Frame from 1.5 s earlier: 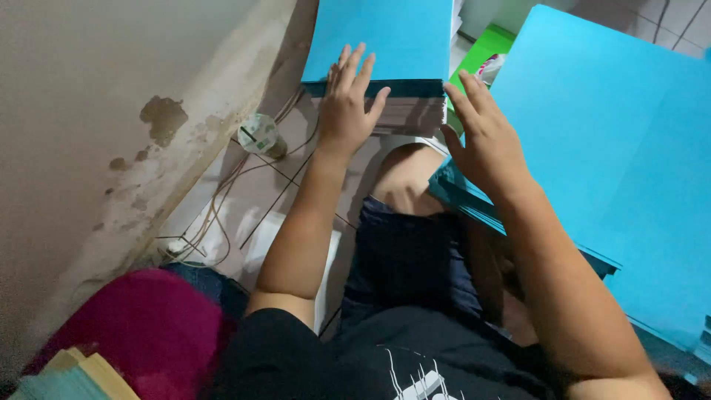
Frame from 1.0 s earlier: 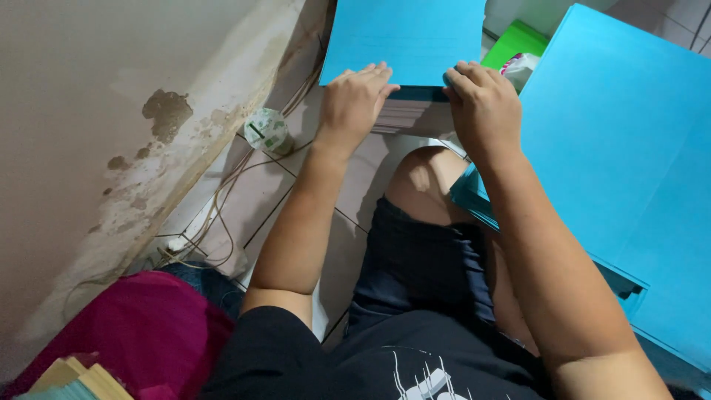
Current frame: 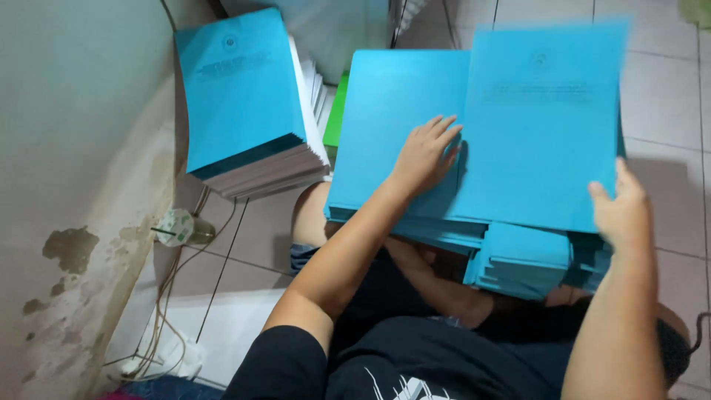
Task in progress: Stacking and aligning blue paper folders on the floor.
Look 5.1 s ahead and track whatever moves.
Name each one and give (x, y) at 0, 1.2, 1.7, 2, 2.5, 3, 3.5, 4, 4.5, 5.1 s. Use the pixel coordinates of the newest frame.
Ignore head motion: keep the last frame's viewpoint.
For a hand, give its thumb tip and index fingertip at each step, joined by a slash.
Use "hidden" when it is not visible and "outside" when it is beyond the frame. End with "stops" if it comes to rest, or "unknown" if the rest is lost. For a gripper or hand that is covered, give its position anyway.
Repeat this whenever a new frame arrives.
blue paper folder: (540, 128) (537, 135) (535, 134) (534, 126) (492, 145) (475, 134) (474, 133) (474, 139) (472, 135) (477, 133)
left hand: (458, 149)/(461, 127) (474, 184)/(474, 137) (474, 186)/(473, 138) (474, 185)/(472, 137) (448, 154)/(456, 133) (411, 107)/(416, 84) (445, 129)/(449, 98) (447, 127)/(447, 98) (462, 127)/(447, 97) (470, 133)/(464, 101)
right hand: (594, 184)/(622, 162) (606, 187)/(616, 181) (608, 188)/(623, 171) (633, 168)/(623, 156) (470, 183)/(462, 157) (450, 181)/(458, 149) (457, 151)/(467, 120) (452, 93)/(464, 66) (510, 179)/(517, 184) (494, 180)/(510, 159)

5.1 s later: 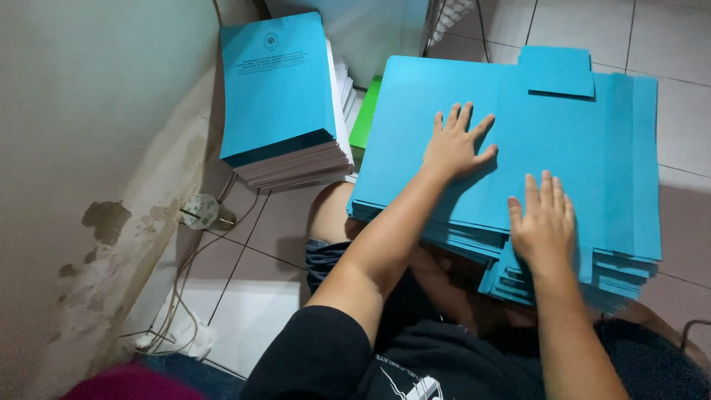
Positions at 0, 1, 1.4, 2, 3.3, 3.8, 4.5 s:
blue paper folder: (505, 150) (513, 153) stops
left hand: (498, 150)/(494, 118) (503, 146)/(504, 118) (503, 148)/(501, 118) (504, 149)/(503, 119) (499, 147)/(489, 114) (498, 145)/(488, 116) (524, 177)/(528, 147)
right hand: (519, 198)/(537, 179) (590, 196)/(633, 178) (602, 110)/(625, 90) (572, 178)/(609, 145) (534, 79)/(546, 74) (566, 105)/(598, 84) (552, 212)/(606, 194)

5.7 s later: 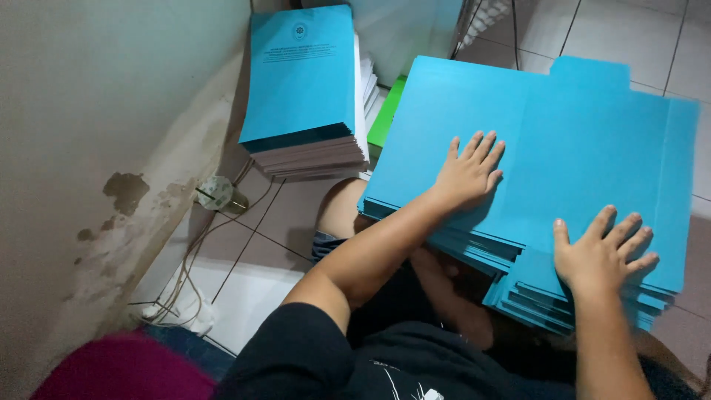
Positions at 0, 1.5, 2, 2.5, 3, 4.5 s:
blue paper folder: (298, 70) (298, 70) (298, 70) (301, 96) (304, 100) (581, 174)
left hand: (502, 170)/(504, 139) (473, 174)/(474, 150) (303, 136)/(303, 121) (291, 140)/(279, 123) (274, 160)/(283, 149) (503, 209)/(515, 166)
right hand: (561, 220)/(619, 208) (586, 226)/(643, 222) (413, 176)/(423, 158) (325, 136)/(322, 123) (340, 128)/(341, 124) (642, 232)/(659, 233)

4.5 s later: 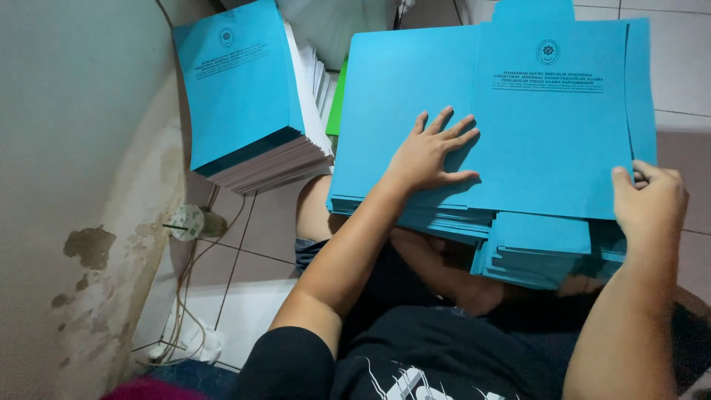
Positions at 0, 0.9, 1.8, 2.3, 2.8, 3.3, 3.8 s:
blue paper folder: (550, 120) (548, 100) (484, 127) (487, 117) (481, 121) (488, 125) (488, 123)
left hand: (475, 177)/(479, 129) (468, 163)/(479, 133) (457, 116)/(463, 86) (456, 111)/(453, 78) (460, 110)/(455, 74) (481, 122)/(468, 85) (479, 118)/(478, 87)
right hand: (620, 169)/(639, 164) (620, 159)/(619, 134) (462, 165)/(467, 140) (457, 67)/(466, 36) (483, 146)/(492, 123) (522, 193)/(535, 221) (504, 177)/(522, 145)

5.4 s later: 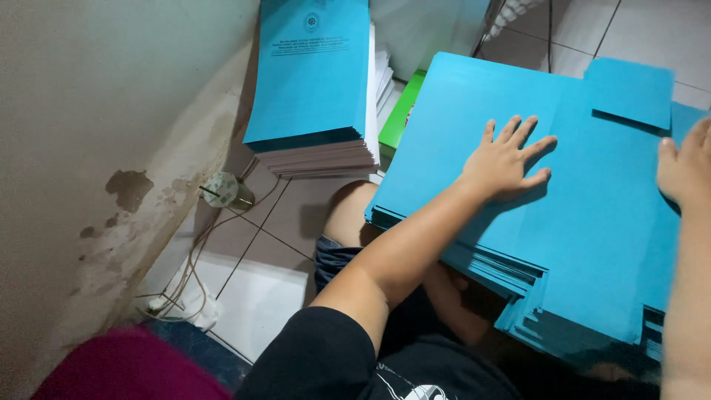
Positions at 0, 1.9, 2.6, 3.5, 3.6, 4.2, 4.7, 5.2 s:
blue paper folder: (550, 172) (558, 176) (598, 181) (596, 198) (588, 199) (478, 159) stops
blue paper folder: (310, 63) (310, 63) (310, 63) (310, 63) (310, 63) (310, 63) (318, 79) (331, 114)
left hand: (550, 174)/(557, 138) (559, 166)/(557, 130) (577, 149)/(575, 111) (524, 235)/(530, 198) (500, 239)/(510, 211) (292, 146)/(279, 128) (287, 137)/(283, 134) (296, 190)/(293, 192)

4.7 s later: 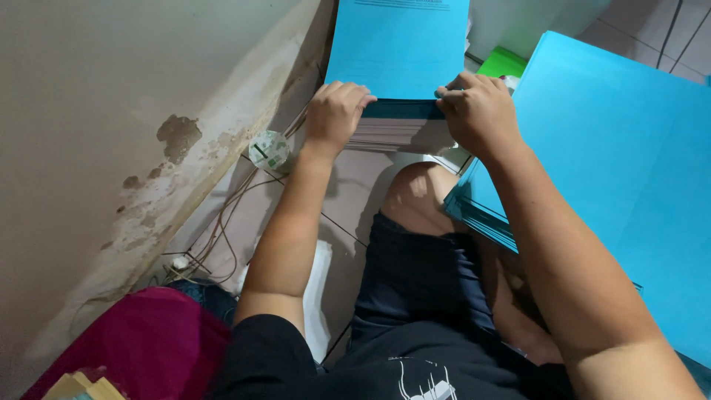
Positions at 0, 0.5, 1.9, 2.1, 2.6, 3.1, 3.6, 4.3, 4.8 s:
blue paper folder: (398, 33) (415, 78) outside outside outside outside outside (694, 171) (651, 185)
left hand: (374, 98)/(368, 93) (394, 162)/(389, 163) (635, 232)/(661, 184) (634, 233)/(661, 185) (633, 236)/(657, 186) (631, 237)/(654, 187) (637, 226)/(657, 186) (632, 181)/(664, 170) outside
right hand: (441, 98)/(440, 97) (484, 115)/(487, 106) outside outside outside outside outside (617, 238)/(628, 209) (619, 221)/(636, 194)

